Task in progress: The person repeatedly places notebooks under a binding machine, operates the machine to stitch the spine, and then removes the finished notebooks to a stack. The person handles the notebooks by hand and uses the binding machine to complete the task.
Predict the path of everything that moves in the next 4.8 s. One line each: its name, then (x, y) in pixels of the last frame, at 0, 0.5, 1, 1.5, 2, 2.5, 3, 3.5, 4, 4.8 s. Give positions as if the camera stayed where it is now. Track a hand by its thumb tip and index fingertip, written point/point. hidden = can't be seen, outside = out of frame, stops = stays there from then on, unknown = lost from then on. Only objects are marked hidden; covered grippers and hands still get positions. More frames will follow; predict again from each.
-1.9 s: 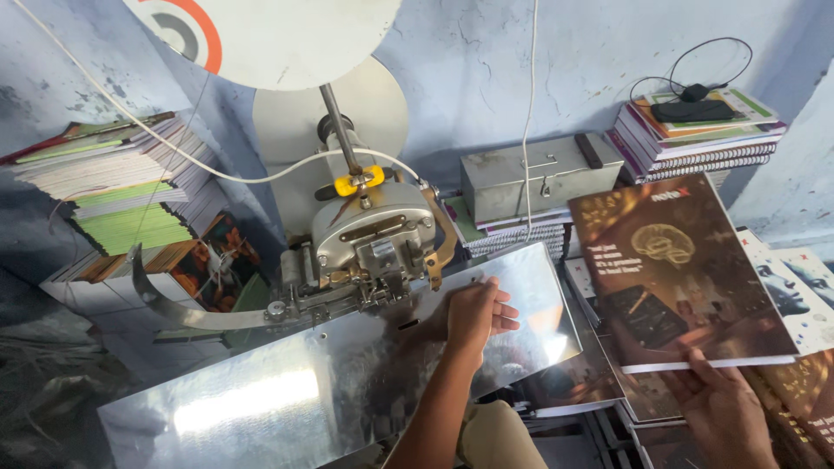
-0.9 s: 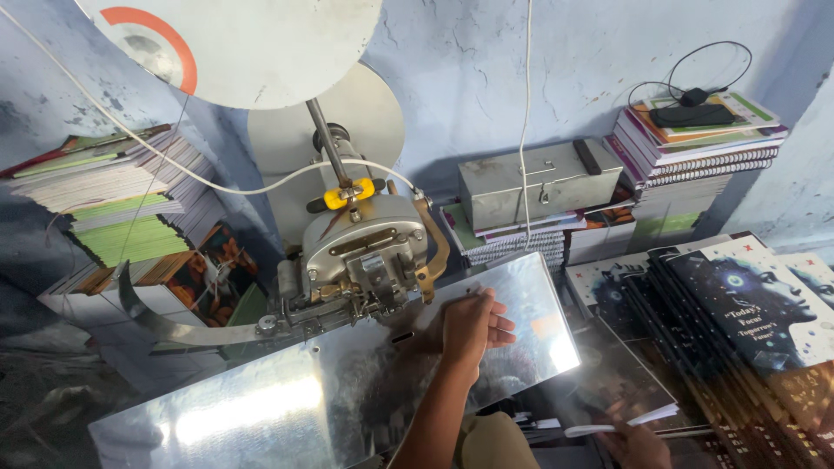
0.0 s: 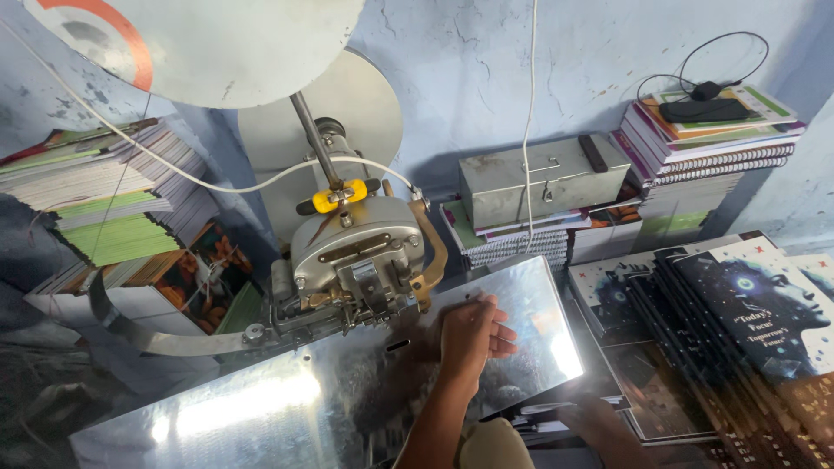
brown noteX notebook: (586, 373) (562, 398) (562, 398) (562, 398) (562, 398) (562, 398) (562, 398) (562, 398) (562, 398) hidden
left hand: (491, 300)/(505, 319) (491, 301)/(504, 320) (492, 300)/(507, 319) (493, 303)/(506, 321) (490, 306)/(505, 320) (485, 312)/(496, 316) (407, 347)/(413, 366) (345, 368)/(324, 397) (297, 403)/(250, 394) (277, 423)/(213, 404)
right hand: (553, 411)/(560, 400) (577, 401)/(580, 390) (618, 324)/(615, 317) (612, 273)/(604, 253) (494, 284)/(494, 270) (497, 281)/(494, 270) (496, 282)/(495, 272) (496, 283)/(495, 272) (496, 296)/(495, 268) (405, 364)/(399, 331)

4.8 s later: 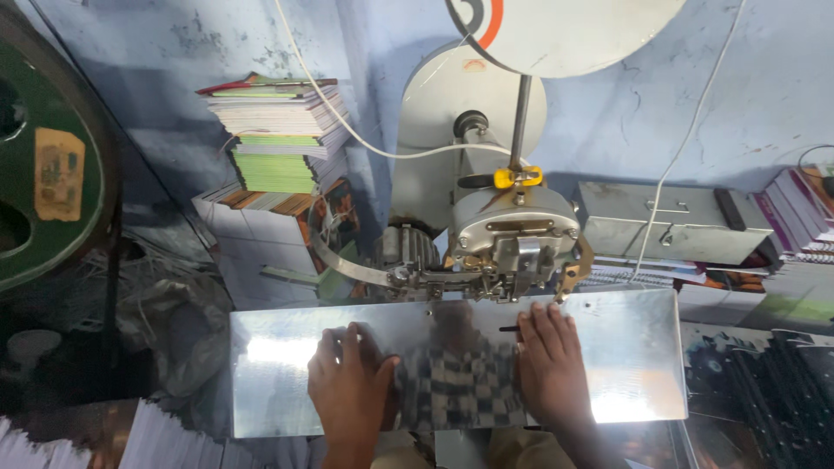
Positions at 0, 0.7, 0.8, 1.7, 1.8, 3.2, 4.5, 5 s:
left hand: (395, 361)/(350, 326) (382, 365)/(350, 325) (379, 367)/(349, 323) (354, 373)/(335, 326) (329, 367)/(306, 320) outside outside outside
right hand: (523, 348)/(525, 317) (424, 354)/(408, 323) (407, 350)/(396, 316) (378, 332)/(392, 292) stops

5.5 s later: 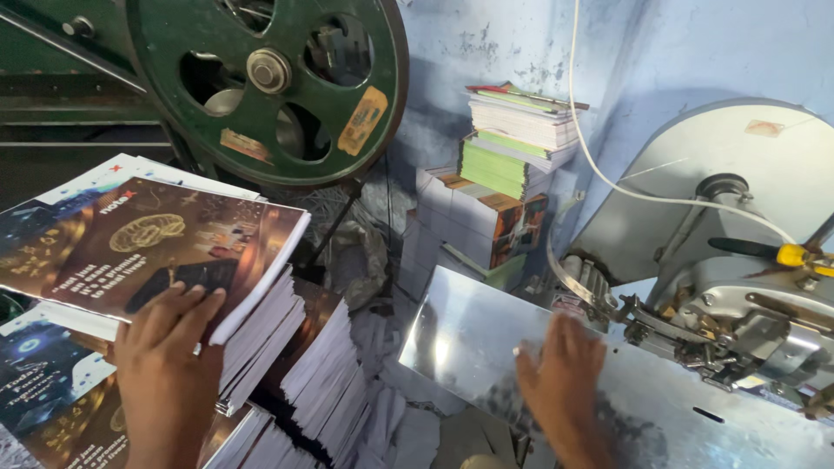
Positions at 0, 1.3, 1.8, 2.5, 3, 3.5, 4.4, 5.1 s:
brown noteX notebook: (151, 257) (210, 292) (291, 307) (435, 339) (512, 375) (554, 390) (579, 390) (582, 395)
left hand: (211, 338)/(217, 294) (286, 386)/(301, 345) (276, 383)/(300, 346) (333, 389)/(352, 348) (413, 339)/(411, 305) (484, 314)/(490, 268) (512, 322)/(539, 301) (509, 316)/(502, 271)
right hand: (522, 349)/(558, 314) (323, 323)/(311, 316) (396, 345)/(383, 309) (520, 386)/(504, 346) (602, 424)/(585, 387) (639, 445)/(623, 410) (665, 444)/(656, 409) (666, 455)/(651, 424)

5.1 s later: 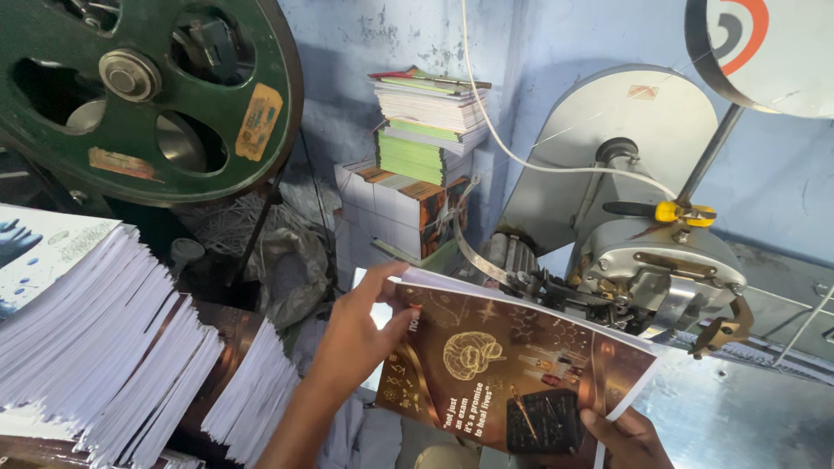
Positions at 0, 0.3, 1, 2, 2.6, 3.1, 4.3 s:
brown noteX notebook: (507, 375) (506, 368) (459, 373) (352, 352) (328, 330) (352, 311) (350, 280)
left hand: (418, 312)/(408, 267) (403, 350)/(405, 333) (364, 387)/(366, 371) (271, 403)/(278, 380) (153, 389)/(214, 346) (246, 345)/(256, 322) (252, 296)/(258, 272)
right hand: (592, 416)/(578, 388) (585, 399)/(573, 360) (566, 378)/(560, 335) (473, 427)/(461, 414) (440, 415)/(429, 396) (450, 380)/(436, 365) (451, 348)/(443, 342)

